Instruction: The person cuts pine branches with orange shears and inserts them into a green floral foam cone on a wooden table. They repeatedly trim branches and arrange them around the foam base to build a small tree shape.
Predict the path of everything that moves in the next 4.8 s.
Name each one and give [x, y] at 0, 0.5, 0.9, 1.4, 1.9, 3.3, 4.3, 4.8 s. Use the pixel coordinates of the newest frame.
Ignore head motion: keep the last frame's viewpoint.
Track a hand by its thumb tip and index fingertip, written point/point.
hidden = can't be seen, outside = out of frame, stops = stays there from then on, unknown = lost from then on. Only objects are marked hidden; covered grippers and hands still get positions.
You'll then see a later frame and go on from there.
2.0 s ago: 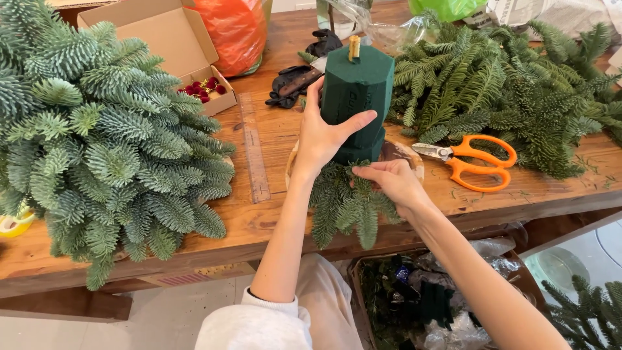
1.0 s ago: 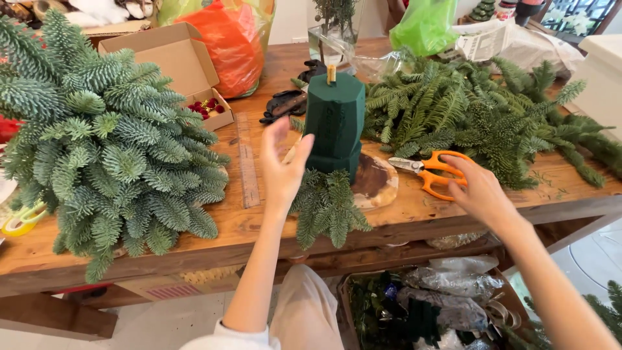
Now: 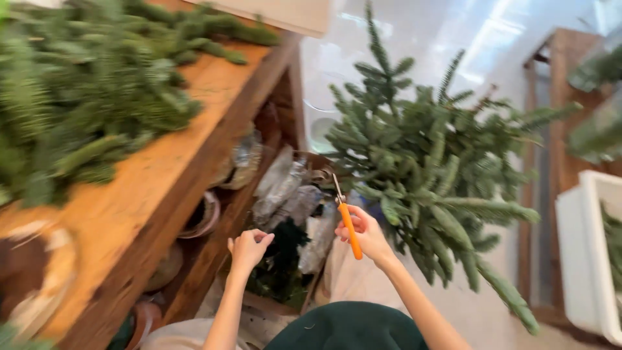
orange-handled shears: [347, 220] [479, 249] [596, 270] [559, 273] [539, 240] [496, 191] [463, 176] [418, 157]
small forked pine sprig: hidden hidden hidden hidden hidden [420, 155] [395, 129] [297, 179]
left hand: [273, 236]/[270, 241] [379, 191]/[380, 193] [471, 153]/[481, 150] [481, 175]/[487, 171] [468, 121]/[452, 127] [429, 173]/[432, 179] [382, 122]/[377, 130] [266, 186]/[272, 184]
right hand: [340, 230]/[337, 211] [458, 249]/[460, 232] [574, 264]/[577, 263] [535, 273]/[549, 263] [528, 252]/[532, 231] [490, 188]/[480, 186] unknown

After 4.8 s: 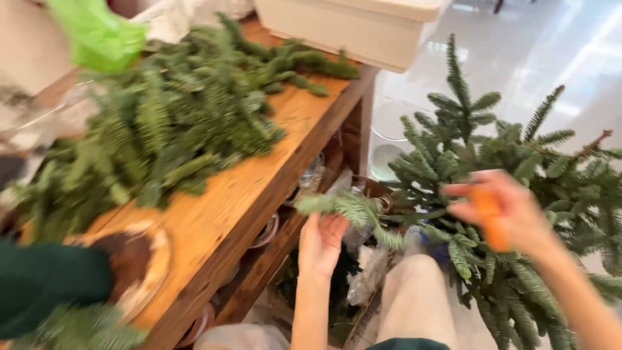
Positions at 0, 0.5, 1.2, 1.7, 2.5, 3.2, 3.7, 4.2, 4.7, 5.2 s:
orange-handled shears: [488, 214] [351, 223] [344, 185] [246, 227] [223, 209] [325, 279] [335, 295] [341, 286] [330, 270] [333, 316]
small forked pine sprig: [350, 209] [328, 191] [185, 186] [157, 188] [140, 179] [218, 236] [253, 236] [256, 243] [266, 241] [248, 227]
pine branch offcut: [389, 236] [364, 249] [258, 162] [188, 163] stops
left hand: [319, 210]/[325, 210] [283, 222]/[289, 220] [226, 193]/[226, 196] [205, 185]/[207, 189] [173, 184]/[158, 190] [255, 250]/[241, 248] [282, 259]/[281, 262] [287, 261]/[285, 262] [291, 258]/[290, 261] [266, 241]/[257, 223]
right hand: [451, 205]/[449, 184] [334, 230]/[333, 213] [329, 160]/[319, 168] [218, 192]/[228, 244] [182, 190]/[212, 217] [309, 292]/[308, 275] [313, 299]/[328, 297] [317, 279]/[324, 288] [302, 276]/[307, 261] [321, 305]/[319, 327]

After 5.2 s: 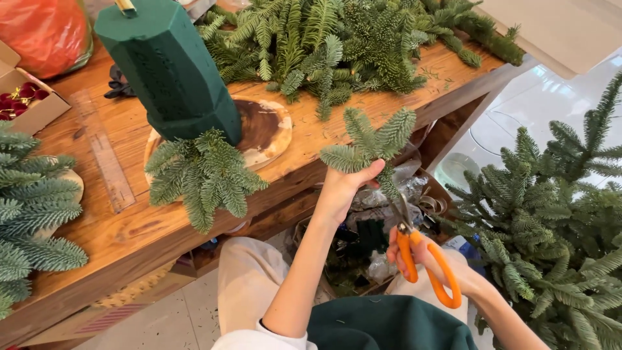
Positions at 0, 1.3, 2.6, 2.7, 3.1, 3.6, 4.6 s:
orange-handled shears: [420, 255] [419, 244] [278, 126] [305, 99] [300, 83] [283, 92] [264, 89]
small forked pine sprig: [369, 146] [374, 154] [136, 233] [108, 187] [139, 155] [141, 158] [172, 167]
left hand: [383, 164]/[375, 148] [387, 170]/[368, 155] [137, 194]/[137, 182] [112, 166]/[110, 155] [144, 153]/[146, 149] [145, 151]/[149, 145] [170, 136]/[166, 136]
right hand: [420, 238]/[393, 260] [403, 230]/[400, 244] [259, 148]/[268, 138] [286, 117]/[298, 104] [298, 91]/[302, 64] [286, 90]/[287, 69] [195, 120]/[197, 85]

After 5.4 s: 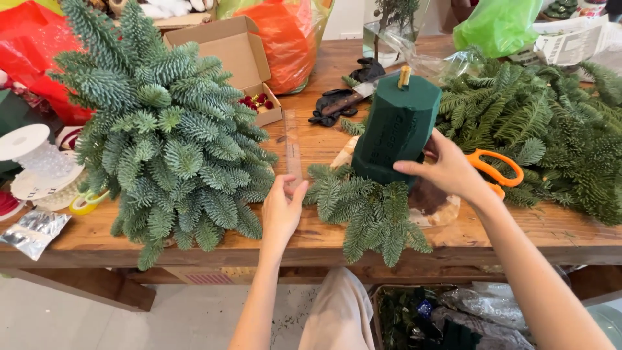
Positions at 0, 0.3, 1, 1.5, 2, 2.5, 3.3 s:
orange-handled shears: [488, 171] [488, 171] [488, 171] [460, 170] [471, 178] [492, 235] [505, 259]
green floral foam cone on wood slice: [397, 129] [396, 131] [393, 135] [385, 138] stops
left hand: [307, 182]/[296, 180] [319, 157]/[317, 153] [337, 145]/[340, 136] [321, 190]/[320, 187] [327, 226]/[329, 225] [341, 209]/[321, 201] [332, 218]/[336, 219]
right hand: [391, 172]/[406, 131] [441, 218]/[453, 192] [432, 226]/[440, 212] [462, 183]/[460, 156] [475, 186]/[485, 158] [468, 241]/[483, 199] [479, 260]/[487, 221]

